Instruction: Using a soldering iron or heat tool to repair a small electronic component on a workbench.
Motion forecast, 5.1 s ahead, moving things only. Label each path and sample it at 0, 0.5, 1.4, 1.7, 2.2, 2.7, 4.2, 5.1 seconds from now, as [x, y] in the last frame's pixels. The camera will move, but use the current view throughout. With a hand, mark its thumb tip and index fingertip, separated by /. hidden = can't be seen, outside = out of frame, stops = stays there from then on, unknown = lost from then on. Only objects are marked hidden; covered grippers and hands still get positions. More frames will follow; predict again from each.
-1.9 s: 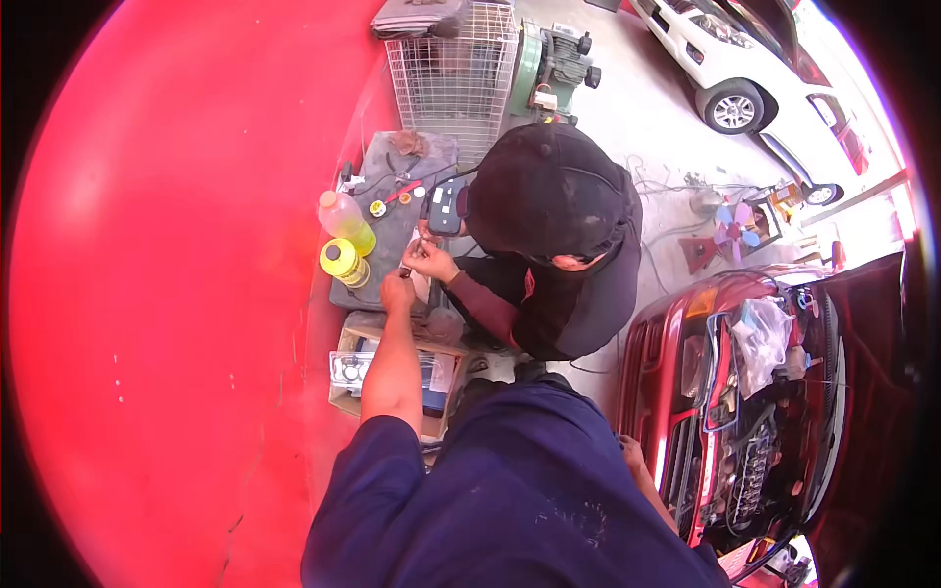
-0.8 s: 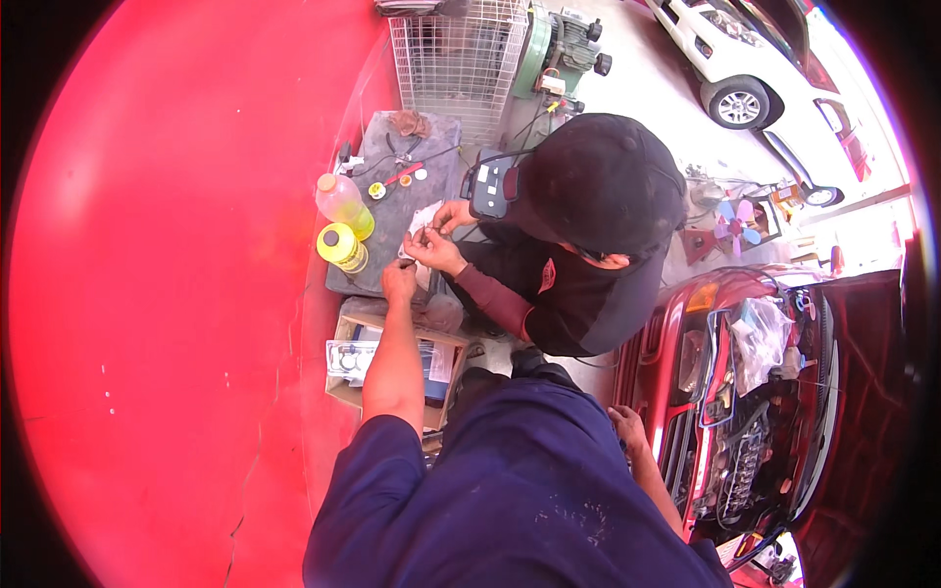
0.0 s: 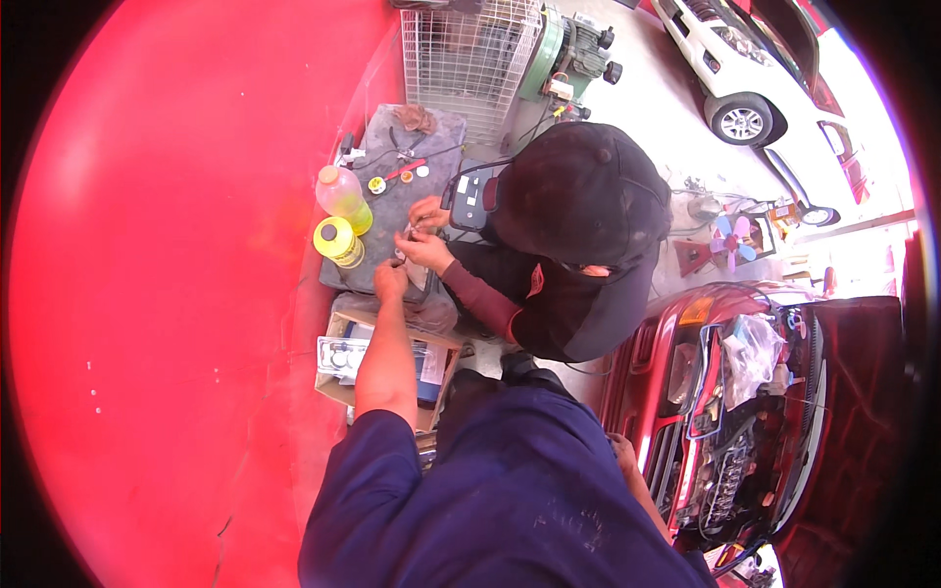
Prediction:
right hand: [602, 436]/[602, 434] [611, 444]/[614, 442] [617, 451]/[619, 450] [615, 436]/[619, 434] [513, 397]/[516, 381] [505, 409]/[507, 393] [458, 248]/[465, 239] [445, 242]/[451, 246]

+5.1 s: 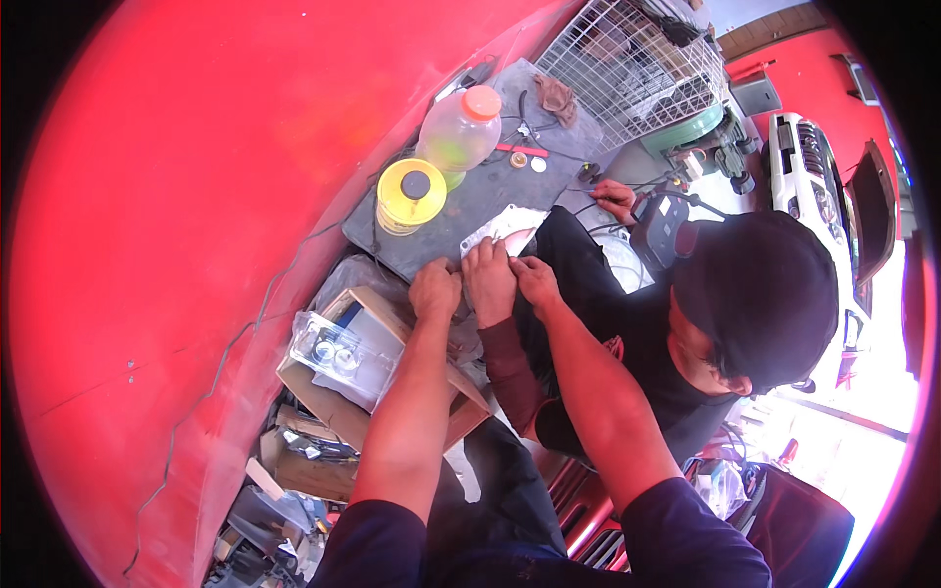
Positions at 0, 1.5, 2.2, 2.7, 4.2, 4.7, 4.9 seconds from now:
thin black wire: [457, 269] [477, 244] [480, 243] [462, 265] stops

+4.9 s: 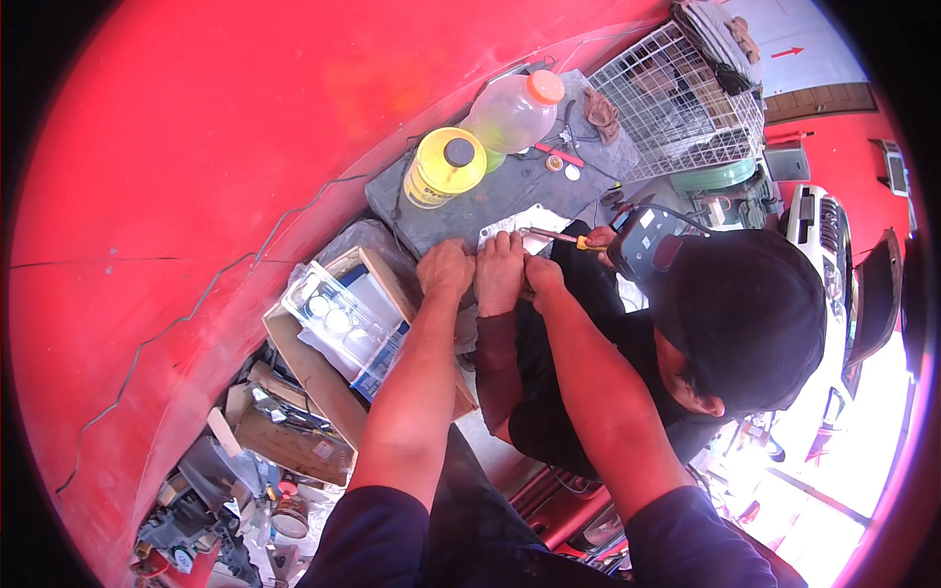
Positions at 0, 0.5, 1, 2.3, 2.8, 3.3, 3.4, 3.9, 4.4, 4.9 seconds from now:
thin black wire: [476, 251] [477, 252] [478, 251] [491, 243] [515, 232] stops

